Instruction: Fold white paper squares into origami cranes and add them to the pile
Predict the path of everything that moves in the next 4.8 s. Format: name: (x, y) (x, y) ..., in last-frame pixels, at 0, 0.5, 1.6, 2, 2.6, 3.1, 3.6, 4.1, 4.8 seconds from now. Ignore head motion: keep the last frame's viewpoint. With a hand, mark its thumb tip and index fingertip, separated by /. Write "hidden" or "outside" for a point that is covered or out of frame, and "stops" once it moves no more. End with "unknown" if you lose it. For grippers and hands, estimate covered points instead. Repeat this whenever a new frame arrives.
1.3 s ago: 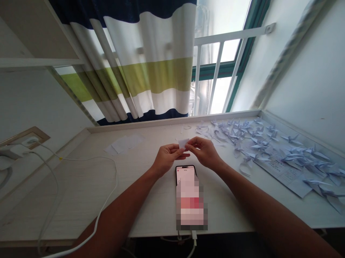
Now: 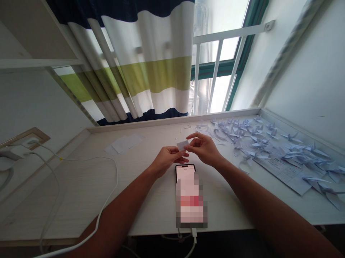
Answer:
small folded white paper: (183, 145) (186, 153) (186, 152) (186, 154) (184, 146) (183, 146) (185, 150) (182, 145) (181, 147)
left hand: (188, 151)/(188, 151) (191, 161)/(188, 164) (188, 156)/(186, 161) (188, 158)/(187, 162) (185, 148)/(187, 153) (185, 149)/(185, 156) (187, 150)/(187, 155) (186, 146)/(184, 148) (184, 141)/(183, 149)
right hand: (183, 148)/(186, 140) (184, 152)/(182, 152) (185, 146)/(182, 147) (185, 149)/(182, 149) (183, 146)/(184, 147) (183, 147)/(184, 147) (183, 145)/(184, 141) (184, 143)/(184, 146) (182, 140)/(182, 145)

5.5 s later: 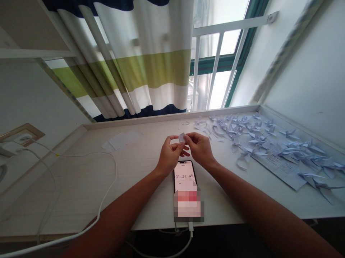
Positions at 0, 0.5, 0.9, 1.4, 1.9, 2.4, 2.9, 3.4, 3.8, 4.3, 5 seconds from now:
small folded white paper: (182, 138) (180, 143) (180, 145) (179, 146) (180, 145) (180, 146) (180, 145) (181, 146) (181, 149) (179, 143) (175, 143)
left hand: (186, 141)/(181, 137) (183, 143)/(177, 143) (182, 141)/(180, 139) (180, 142)/(179, 140) (181, 141)/(180, 139) (179, 140)/(179, 140) (181, 141)/(180, 139) (180, 141)/(180, 142) (182, 143)/(181, 145) (186, 147)/(185, 147) (179, 145)/(179, 147)
right hand: (182, 134)/(183, 138) (180, 141)/(181, 143) (180, 141)/(180, 141) (181, 142)/(179, 143) (179, 143)/(181, 139) (180, 143)/(179, 142) (182, 140)/(182, 143) (182, 141)/(183, 145) (180, 143)/(180, 148) (181, 143)/(181, 142) (181, 150)/(174, 148)

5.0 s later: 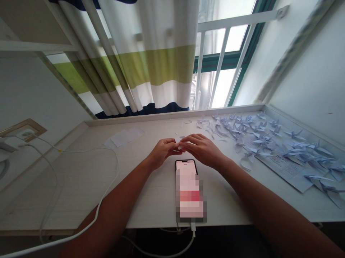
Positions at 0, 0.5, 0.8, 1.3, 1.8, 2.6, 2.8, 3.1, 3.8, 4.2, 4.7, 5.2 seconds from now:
left hand: (182, 144)/(182, 146) (182, 139)/(186, 139) (183, 139)/(186, 139) (182, 141)/(185, 138) (184, 141)/(182, 134) (184, 144)/(184, 134) (185, 144)/(183, 135) (184, 142)/(182, 135) (185, 141)/(184, 142) (186, 142)/(185, 141) (181, 141)/(183, 139) (180, 141)/(182, 141)
right hand: (184, 148)/(177, 146) (189, 142)/(182, 141) (187, 144)/(182, 142) (187, 142)/(184, 140) (182, 147)/(182, 145) (183, 141)/(183, 144) (185, 141)/(183, 143) (183, 142)/(184, 145) (187, 140)/(185, 142) (185, 142)/(183, 138) (183, 141)/(181, 140) (184, 141)/(182, 142)

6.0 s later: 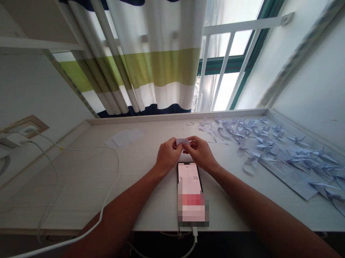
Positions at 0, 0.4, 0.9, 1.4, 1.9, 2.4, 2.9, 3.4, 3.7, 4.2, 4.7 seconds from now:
left hand: (182, 143)/(182, 146) (178, 144)/(177, 147) (177, 145)/(182, 142) (181, 151)/(182, 151) (179, 149)/(179, 151) (178, 149)/(178, 152) (177, 149)/(177, 152) (176, 142)/(176, 142) (184, 146)/(181, 144) (186, 144)/(181, 141) (186, 145)/(185, 145)
right hand: (182, 143)/(183, 142) (185, 147)/(181, 146) (181, 153)/(179, 152) (184, 151)/(180, 151) (183, 151)/(179, 150) (184, 150)/(185, 152) (185, 148)/(186, 149) (186, 147)/(188, 147) (184, 147)/(186, 147) (184, 144)/(191, 138) (183, 146)/(185, 145)

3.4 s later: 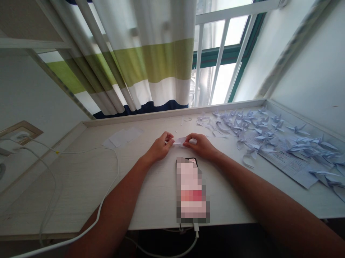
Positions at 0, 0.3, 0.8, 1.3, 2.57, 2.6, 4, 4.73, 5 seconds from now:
small folded white paper: (179, 142) (180, 141) (184, 138) (184, 139) (184, 139) (184, 138) (195, 136) (199, 134) (199, 134)
left hand: (174, 139)/(174, 138) (182, 143)/(179, 140) (184, 140)/(179, 137) (184, 141)/(183, 141) (183, 142)/(181, 149) (184, 142)/(181, 149) (190, 138)/(188, 139) (197, 135)/(193, 139) (195, 134)/(193, 135)
right hand: (184, 143)/(186, 144) (182, 143)/(184, 144) (181, 141)/(189, 134) (181, 143)/(183, 142) (183, 137)/(184, 143) (182, 138)/(183, 143) (195, 135)/(193, 135) (198, 136)/(194, 133) (199, 134)/(196, 132)

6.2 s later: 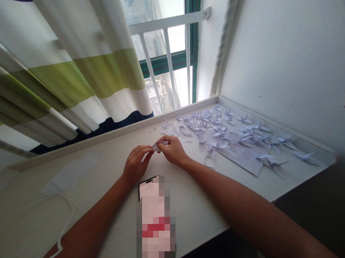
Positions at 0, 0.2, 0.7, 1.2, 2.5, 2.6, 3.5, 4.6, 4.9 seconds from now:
right hand: (158, 144)/(155, 145) (158, 144)/(155, 144) (154, 149)/(152, 148) (157, 146)/(154, 146) (153, 148)/(151, 148) (154, 144)/(151, 147) (153, 148)/(153, 151) stops

